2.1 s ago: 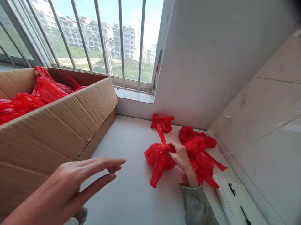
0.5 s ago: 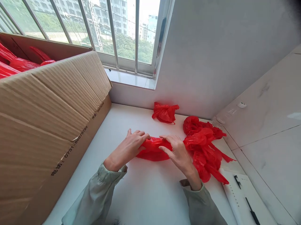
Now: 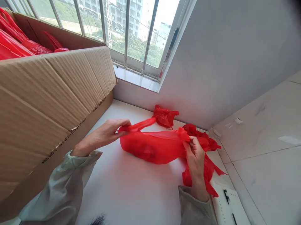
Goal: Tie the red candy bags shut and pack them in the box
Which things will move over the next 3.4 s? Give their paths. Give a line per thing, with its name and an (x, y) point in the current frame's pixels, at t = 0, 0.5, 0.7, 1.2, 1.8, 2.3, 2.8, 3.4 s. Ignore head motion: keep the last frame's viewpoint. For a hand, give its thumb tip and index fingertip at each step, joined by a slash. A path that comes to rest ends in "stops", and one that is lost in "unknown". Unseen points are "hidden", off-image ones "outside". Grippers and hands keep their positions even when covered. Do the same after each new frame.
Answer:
red plastic candy bag: (153, 146) (157, 152) (156, 149) (156, 155) (151, 148) (145, 149) (145, 147) (142, 145)
left hand: (131, 130)/(127, 135) (143, 142)/(142, 146) (129, 153)/(129, 160) (113, 163)/(128, 170) (134, 161)/(136, 170) (129, 178)/(117, 176) (126, 138)/(135, 145) unknown
right hand: (185, 140)/(184, 141) (181, 143)/(183, 143) (184, 133)/(185, 139) unknown

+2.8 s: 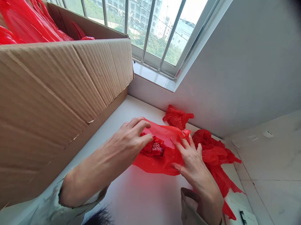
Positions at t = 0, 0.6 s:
right hand: (175, 160)/(170, 141) (179, 147)/(177, 132)

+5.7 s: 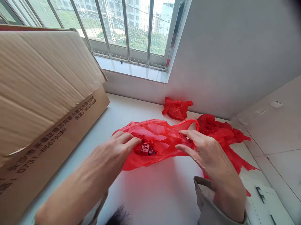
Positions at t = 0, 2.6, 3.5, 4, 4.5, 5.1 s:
red plastic candy bag: (153, 144) (160, 179) (167, 199) (167, 182) (168, 157) (164, 152)
left hand: (123, 153)/(144, 147) (163, 140)/(169, 151) (162, 160)/(179, 167) (147, 174)/(146, 193) (133, 169)/(124, 183) (135, 158)/(117, 171)
right hand: (180, 142)/(180, 136) (192, 144)/(194, 147) (174, 160)/(158, 151) (196, 155)/(189, 161) (198, 134)/(193, 137) (196, 130)/(192, 132)

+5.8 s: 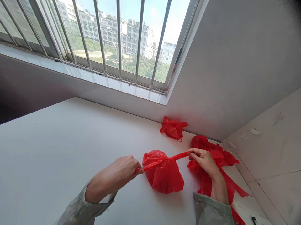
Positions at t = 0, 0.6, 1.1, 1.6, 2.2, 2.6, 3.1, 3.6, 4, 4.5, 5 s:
red plastic candy bag: (163, 173) (159, 175) (149, 125) (146, 121) stops
red plastic candy bag with torn handle: (173, 128) (173, 128) (173, 128) (170, 126) (158, 174) (156, 179) (146, 176) (151, 181) (152, 172) (156, 174) (157, 182)
left hand: (143, 169)/(131, 174) (143, 176)/(131, 179) (125, 170)/(111, 174) (128, 176)/(129, 176) (154, 162)/(158, 162) (150, 161)/(152, 165) (144, 161)/(145, 165) (137, 169)/(145, 162) (140, 155)/(136, 161) (135, 169)/(147, 182) (125, 193)/(134, 209)
right hand: (188, 153)/(185, 155) (165, 166)/(160, 162) (150, 118)/(149, 117) (167, 123)/(170, 120) (162, 165)/(156, 157) (167, 164)/(166, 167) (156, 165)/(156, 166) (175, 172)/(172, 164) (185, 152)/(184, 153) (176, 162)/(179, 169) (192, 163)/(191, 170)

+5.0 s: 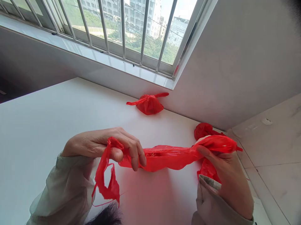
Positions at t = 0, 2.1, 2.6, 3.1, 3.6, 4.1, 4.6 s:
red plastic candy bag with torn handle: (162, 157) (158, 180) (160, 170) (163, 168) (174, 166) (180, 165) (175, 169)
left hand: (131, 162)/(140, 178) (154, 144)/(150, 150) (145, 169)/(159, 133) (163, 146)/(152, 152) (172, 139)/(158, 149) (169, 132)/(162, 138) (185, 151)/(185, 165)

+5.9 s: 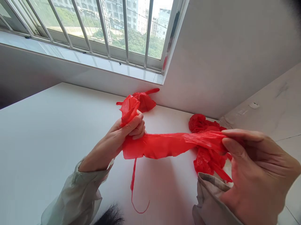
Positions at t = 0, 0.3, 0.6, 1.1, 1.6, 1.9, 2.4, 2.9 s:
red plastic candy bag with torn handle: (158, 145) (160, 153) (157, 160) (156, 165) (153, 159) (148, 158) (154, 153) (150, 151)
left hand: (143, 114)/(138, 127) (157, 131)/(151, 141) (166, 176)/(172, 173) (167, 147)/(162, 163) (165, 134)/(165, 153) (163, 143)/(158, 139) (153, 132)/(154, 137) (147, 132)/(146, 137)
right hand: (222, 134)/(224, 132) (202, 145)/(207, 139) (169, 157)/(163, 155) (169, 154)/(165, 139) (172, 140)/(173, 142) (163, 156)/(161, 158) (162, 137)/(153, 126) (162, 133)/(160, 137)

